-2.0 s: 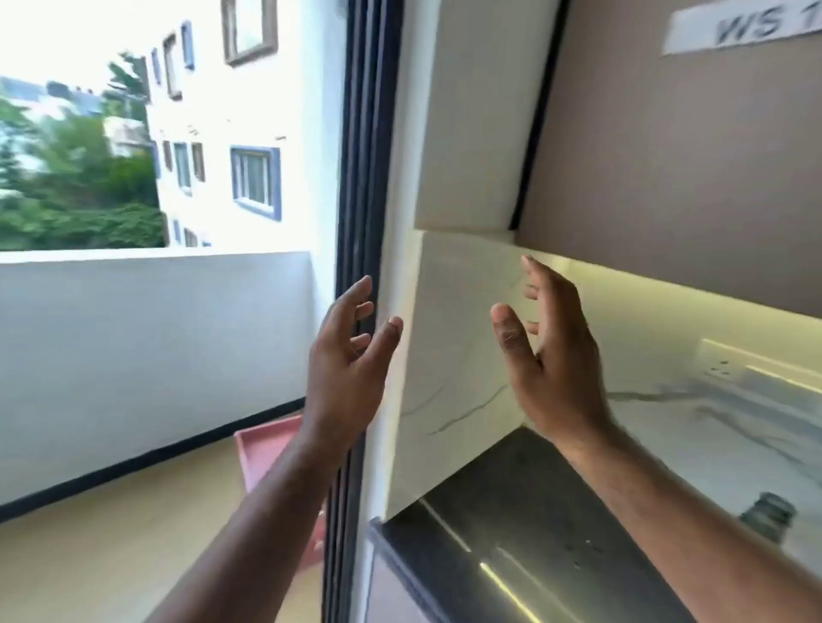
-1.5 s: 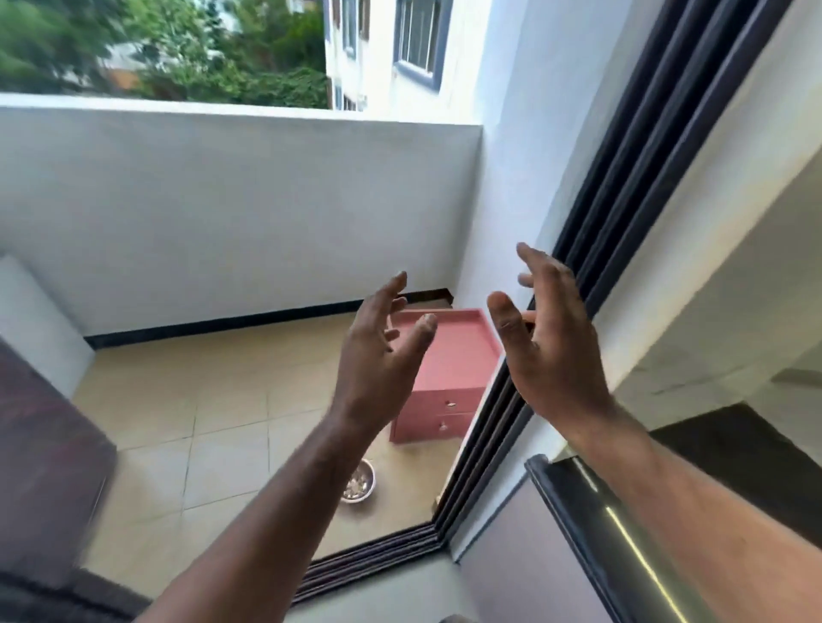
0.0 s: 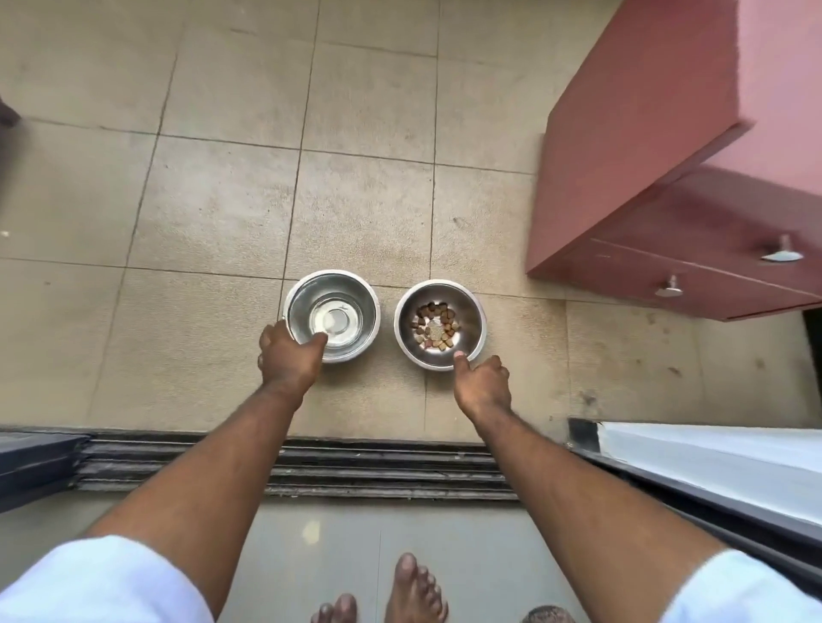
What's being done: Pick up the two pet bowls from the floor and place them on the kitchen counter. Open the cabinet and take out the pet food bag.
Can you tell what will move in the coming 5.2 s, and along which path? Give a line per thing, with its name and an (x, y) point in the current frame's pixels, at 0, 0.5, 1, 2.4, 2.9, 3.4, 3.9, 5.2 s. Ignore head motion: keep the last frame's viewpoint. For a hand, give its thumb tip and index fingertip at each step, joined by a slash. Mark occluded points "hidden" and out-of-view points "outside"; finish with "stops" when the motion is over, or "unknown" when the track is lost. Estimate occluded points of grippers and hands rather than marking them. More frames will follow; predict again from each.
steel water bowl: (333, 315) (333, 315) (338, 294) hidden hidden hidden hidden hidden
steel bowl with kibble: (439, 325) (439, 321) (478, 319) hidden hidden hidden hidden hidden
left hand: (325, 333)/(292, 327) (301, 346)/(293, 318) (301, 334)/(294, 298) unknown
right hand: (462, 352)/(492, 362) (457, 363)/(472, 347) (498, 365)/(524, 348) unknown

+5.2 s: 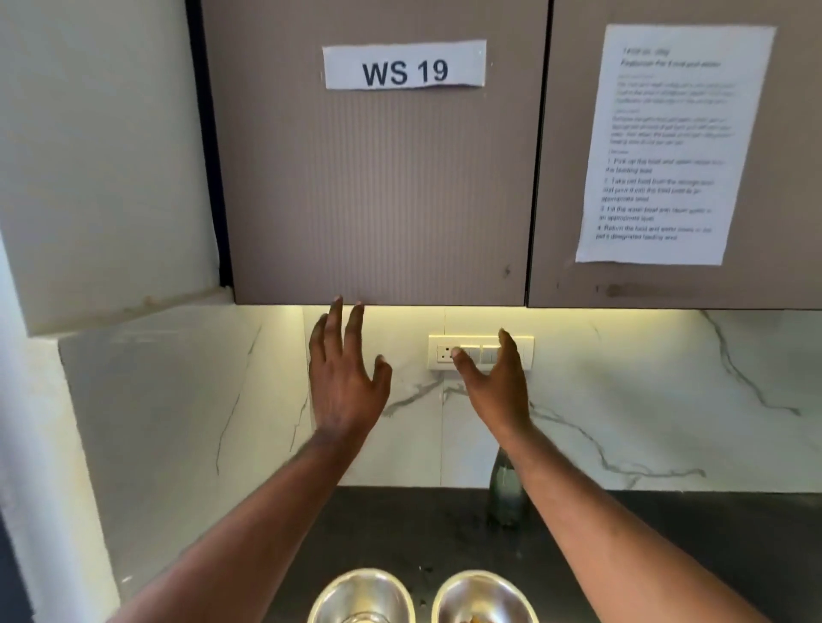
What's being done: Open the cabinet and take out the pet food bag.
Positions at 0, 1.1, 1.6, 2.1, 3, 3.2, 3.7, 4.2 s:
brown cabinet door labelled WS 19: (379, 141) (388, 51) outside outside (126, 29) stops
left hand: (387, 356)/(354, 304) (396, 346)/(400, 252) (286, 363)/(218, 255) (111, 404)/(75, 347) (395, 232)/(384, 229) (398, 220)/(384, 217) (394, 213)/(375, 204) (403, 210)/(385, 209)
right hand: (455, 351)/(500, 330) (510, 295)/(532, 337) (230, 374)/(277, 399) outside/(39, 487) (472, 265)/(511, 231) (450, 239)/(499, 201) (426, 228)/(505, 185) (450, 222)/(503, 189)

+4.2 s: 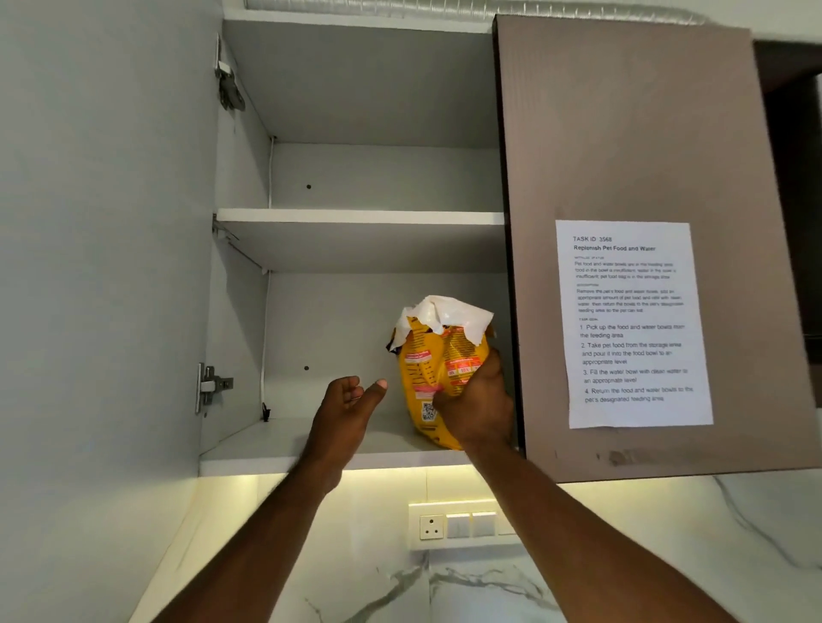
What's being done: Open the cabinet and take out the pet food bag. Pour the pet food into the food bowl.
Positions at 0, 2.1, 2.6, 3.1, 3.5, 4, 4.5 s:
yellow pet food bag: (443, 370) hidden outside outside stops

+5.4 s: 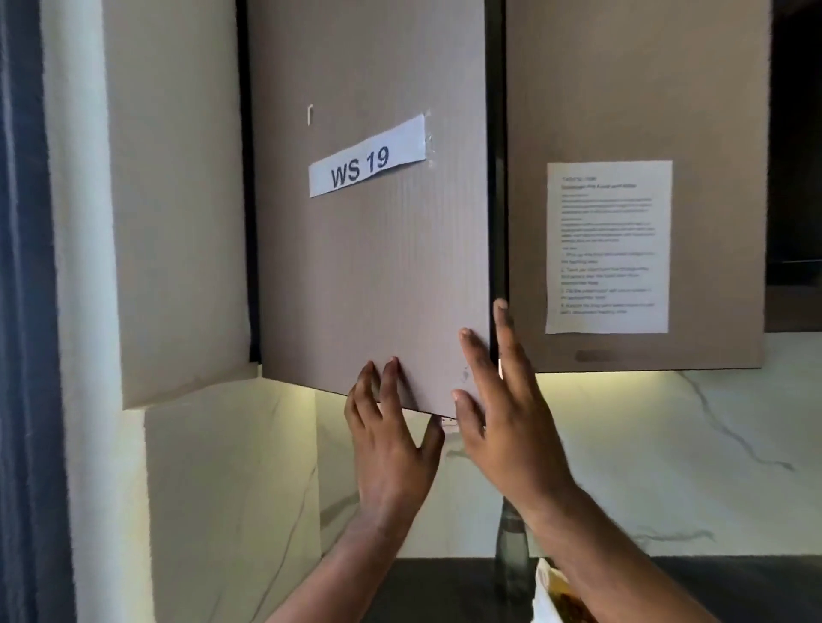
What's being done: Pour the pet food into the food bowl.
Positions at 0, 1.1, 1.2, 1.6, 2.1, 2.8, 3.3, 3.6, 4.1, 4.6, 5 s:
brown cabinet door labelled WS 19: (372, 199) (369, 230) (367, 233) (450, 359) (450, 359) (450, 359) (450, 359) (450, 359) (450, 359) hidden hidden
yellow pet food bag: (559, 596) (559, 596) (559, 596) (559, 596) (559, 596) outside outside (601, 613) (593, 617) outside outside
left hand: (438, 416)/(390, 359) (428, 409)/(417, 350) (425, 407)/(415, 348) (435, 431)/(422, 373) (487, 516)/(484, 451) outside/(550, 589) outside/(565, 614) outside/(563, 596) outside outside outside
right hand: (457, 389)/(471, 327) (489, 352)/(493, 316) (489, 353)/(493, 317) (477, 386)/(495, 347) (514, 488)/(551, 438) outside/(639, 618) outside outside/(621, 609) outside/(573, 563) outside/(558, 586) outside/(557, 603)

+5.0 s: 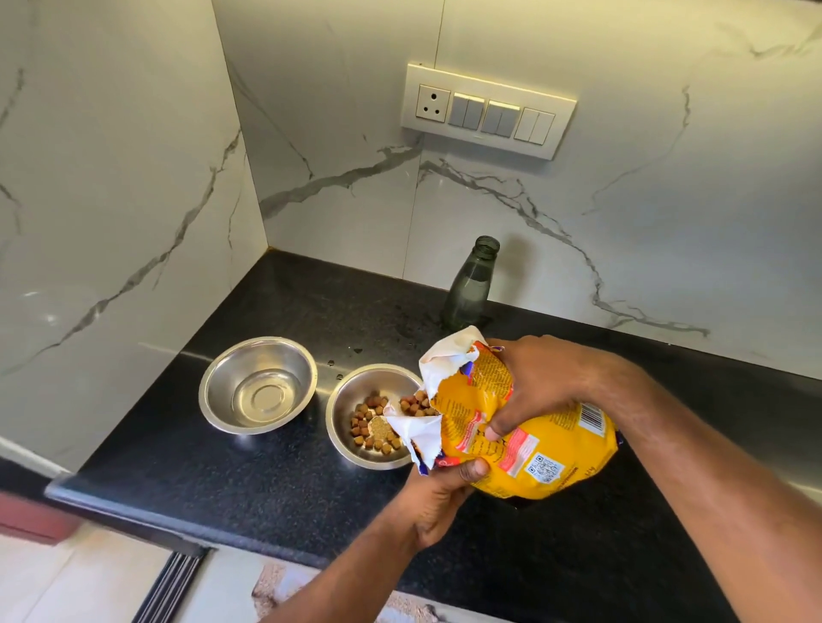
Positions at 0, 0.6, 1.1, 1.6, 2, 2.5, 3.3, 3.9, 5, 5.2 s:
yellow pet food bag: (503, 417) (496, 414) (501, 416) (495, 419) (489, 418) (484, 419) (486, 422) stops
left hand: (499, 469)/(484, 426) (493, 468)/(483, 430) (498, 470)/(484, 433) (490, 469)/(478, 433) (487, 469)/(477, 435) (483, 474)/(479, 439) (488, 473)/(481, 441) stops
right hand: (483, 437)/(475, 371) (470, 430)/(465, 374) (471, 427)/(465, 374) (464, 425)/(459, 377) (459, 422)/(456, 377) (451, 421)/(452, 374) stops

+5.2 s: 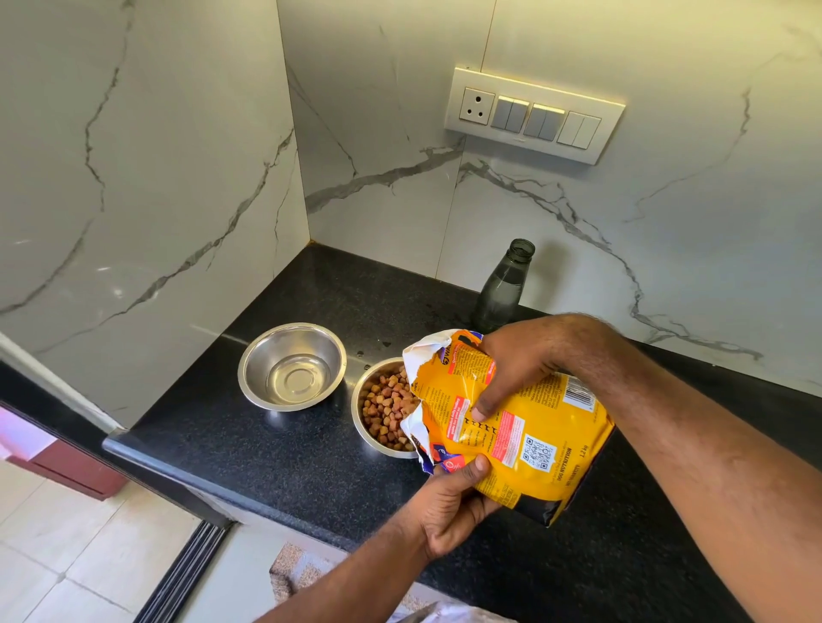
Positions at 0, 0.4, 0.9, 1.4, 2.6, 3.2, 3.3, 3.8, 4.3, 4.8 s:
yellow pet food bag: (506, 423) (500, 421) (482, 408) (495, 415) (505, 431) (513, 439) (513, 438) (549, 427) (570, 422) (579, 411)
left hand: (506, 471)/(500, 443) (501, 473)/(498, 442) (484, 454)/(482, 430) (496, 458)/(494, 436) (500, 473)/(493, 443) (496, 489)/(488, 445) (499, 491)/(489, 445) (536, 476)/(494, 415) (545, 440)/(524, 408) (551, 428)/(539, 382)
right hand: (472, 414)/(477, 370) (466, 413)/(471, 371) (449, 398)/(452, 354) (461, 404)/(463, 363) (476, 426)/(476, 370) (524, 460)/(516, 393) (533, 463)/(524, 392) (571, 470)/(597, 393) (570, 464)/(607, 420) (593, 443)/(613, 419)

